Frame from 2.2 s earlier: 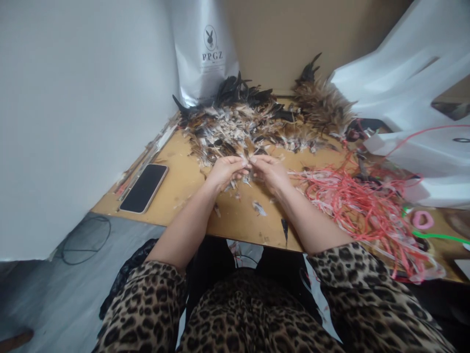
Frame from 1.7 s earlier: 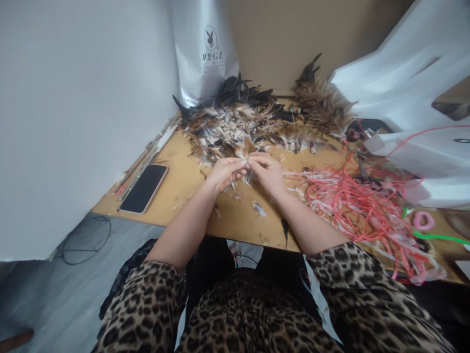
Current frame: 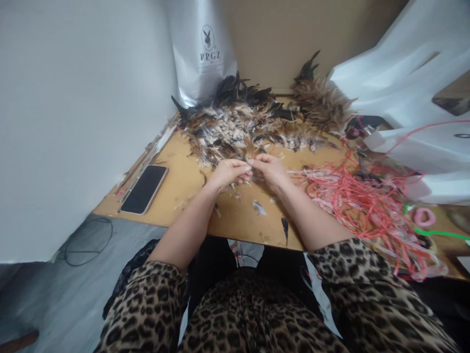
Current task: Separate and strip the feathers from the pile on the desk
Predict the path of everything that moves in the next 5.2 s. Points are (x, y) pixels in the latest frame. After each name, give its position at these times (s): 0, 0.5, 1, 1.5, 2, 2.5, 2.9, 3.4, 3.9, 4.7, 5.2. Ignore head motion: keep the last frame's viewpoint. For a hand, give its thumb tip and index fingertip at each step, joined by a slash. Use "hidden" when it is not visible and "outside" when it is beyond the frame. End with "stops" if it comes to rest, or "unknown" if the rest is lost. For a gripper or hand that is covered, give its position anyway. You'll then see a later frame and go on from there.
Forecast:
small bunch of brown feathers: (246, 155) (241, 152) (228, 143) (226, 141) (226, 141) (227, 141) (240, 149) (242, 151) (244, 152) (238, 149) (243, 152)
left hand: (251, 168)/(251, 169) (244, 162)/(246, 161) (233, 151)/(234, 151) (230, 150)/(231, 150) (231, 150)/(231, 150) (231, 150)/(231, 150) (243, 159)/(245, 159) (246, 162)/(248, 162) (250, 167)/(249, 168) (241, 159)/(241, 159) (247, 164)/(248, 164)
right hand: (249, 160)/(254, 165) (245, 169)/(245, 157) (252, 164)/(250, 165) (249, 185)/(250, 186) (251, 183)/(251, 185) (250, 180)/(252, 182) (251, 159)/(251, 160) (249, 159)/(249, 159) (248, 159)/(249, 161) (253, 174)/(255, 177) (253, 156)/(255, 160)

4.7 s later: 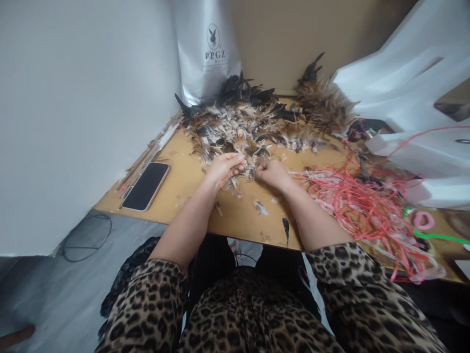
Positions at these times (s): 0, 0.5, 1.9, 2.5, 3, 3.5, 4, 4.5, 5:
right hand: (255, 174)/(257, 176) (257, 156)/(257, 159) (256, 156)/(257, 159) (251, 157)/(255, 161) (261, 156)/(261, 158) (250, 166)/(252, 168) (253, 157)/(254, 159) (246, 165)/(248, 167) (251, 159)/(250, 163)

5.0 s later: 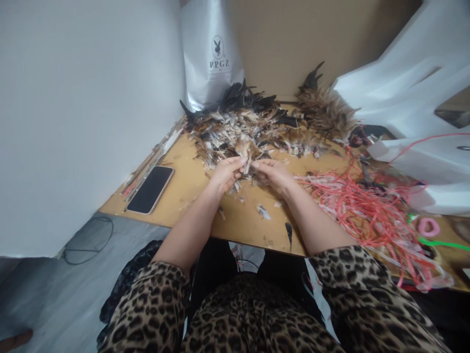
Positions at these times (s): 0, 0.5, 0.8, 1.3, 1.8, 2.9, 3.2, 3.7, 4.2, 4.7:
small bunch of brown feathers: (244, 152) (247, 153) (248, 154) (247, 153) (250, 156) (251, 155) (252, 156) (252, 155) (248, 152) (233, 144)
left hand: (248, 161)/(248, 161) (252, 161)/(250, 164) (253, 163)/(253, 164) (250, 164)/(250, 164) (249, 167)/(251, 166) (255, 166)/(253, 168) (256, 167)/(255, 170) (257, 170)/(256, 172) (251, 165)/(249, 167) (239, 156)/(238, 157)
right hand: (254, 164)/(254, 168) (251, 167)/(256, 170) (258, 159)/(261, 164) (258, 160)/(261, 164) (256, 164)/(256, 164) (259, 160)/(260, 163) (256, 162)/(257, 165) (255, 164)/(257, 166) (260, 156)/(259, 159) (255, 160)/(253, 162)

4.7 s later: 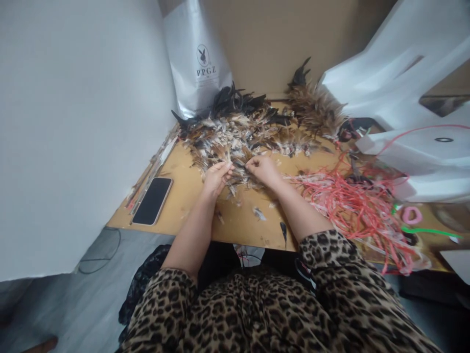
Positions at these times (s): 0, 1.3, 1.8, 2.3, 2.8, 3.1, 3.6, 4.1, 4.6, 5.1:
small bunch of brown feathers: (225, 154) (235, 159) (236, 158) (237, 158) (240, 160) (240, 160) (240, 160) (237, 157) (219, 150) (220, 151)
left hand: (232, 165)/(232, 165) (241, 169)/(241, 169) (240, 168)/(239, 170) (241, 169)/(242, 170) (244, 171)/(245, 172) (245, 173)/(245, 174) (245, 173)/(246, 175) (242, 169)/(242, 173) (227, 161)/(227, 161) (227, 162)/(228, 162)
right hand: (248, 166)/(247, 167) (243, 167)/(243, 167) (243, 166)/(244, 167) (245, 165)/(247, 169) (243, 166)/(246, 168) (243, 167)/(246, 168) (243, 168)/(246, 169) (243, 166)/(244, 166) (241, 172)/(239, 174) (244, 163)/(247, 166)

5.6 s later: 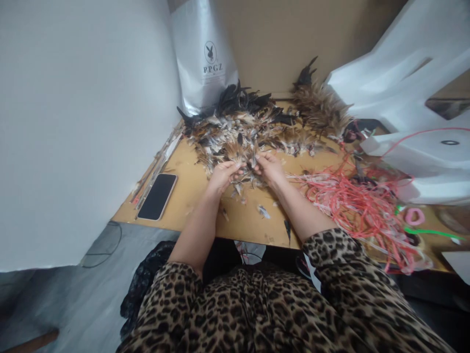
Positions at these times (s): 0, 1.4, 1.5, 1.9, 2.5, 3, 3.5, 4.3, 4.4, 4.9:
small bunch of brown feathers: (236, 153) (242, 156) (243, 156) (242, 156) (244, 157) (245, 156) (232, 149) (238, 152) (238, 152) (242, 157)
left hand: (242, 165)/(243, 165) (246, 168)/(247, 169) (247, 169)/(248, 170) (245, 167)/(245, 169) (248, 169)/(247, 171) (249, 169)/(250, 172) (237, 161)/(237, 163) (241, 164)/(241, 165) (241, 165)/(242, 166) (244, 169)/(244, 168)
right hand: (255, 155)/(257, 158) (250, 162)/(253, 166) (249, 163)/(252, 166) (251, 162)/(254, 165) (248, 164)/(250, 166) (249, 164)/(251, 167) (260, 158)/(262, 160) (258, 159)/(257, 159) (254, 161)/(254, 161) (253, 166)/(250, 161)

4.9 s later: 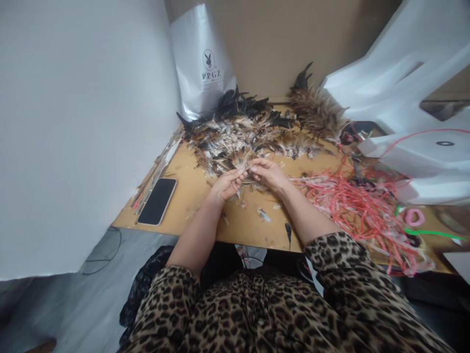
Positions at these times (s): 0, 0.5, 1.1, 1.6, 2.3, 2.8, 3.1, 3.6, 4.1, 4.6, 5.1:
small bunch of brown feathers: (241, 161) (242, 161) (242, 161) (242, 161) (244, 160) (241, 158) (241, 159) (228, 152) (227, 153) (236, 155) (242, 159)
left hand: (243, 173)/(244, 171) (245, 172)/(246, 173) (246, 173)/(247, 174) (248, 173)/(248, 175) (250, 174)/(250, 178) (246, 171)/(247, 172) (245, 171)/(246, 172) (235, 164)/(236, 164) (234, 163)/(235, 164) (242, 169)/(241, 171) (247, 172)/(248, 173)
right hand: (252, 169)/(249, 165) (249, 170)/(250, 171) (251, 168)/(251, 170) (248, 168)/(249, 168) (248, 168)/(251, 173) (245, 175)/(245, 170) (245, 175)/(245, 172) (253, 180)/(251, 181) (252, 171)/(253, 173) (257, 162)/(259, 165) (257, 160)/(260, 161)

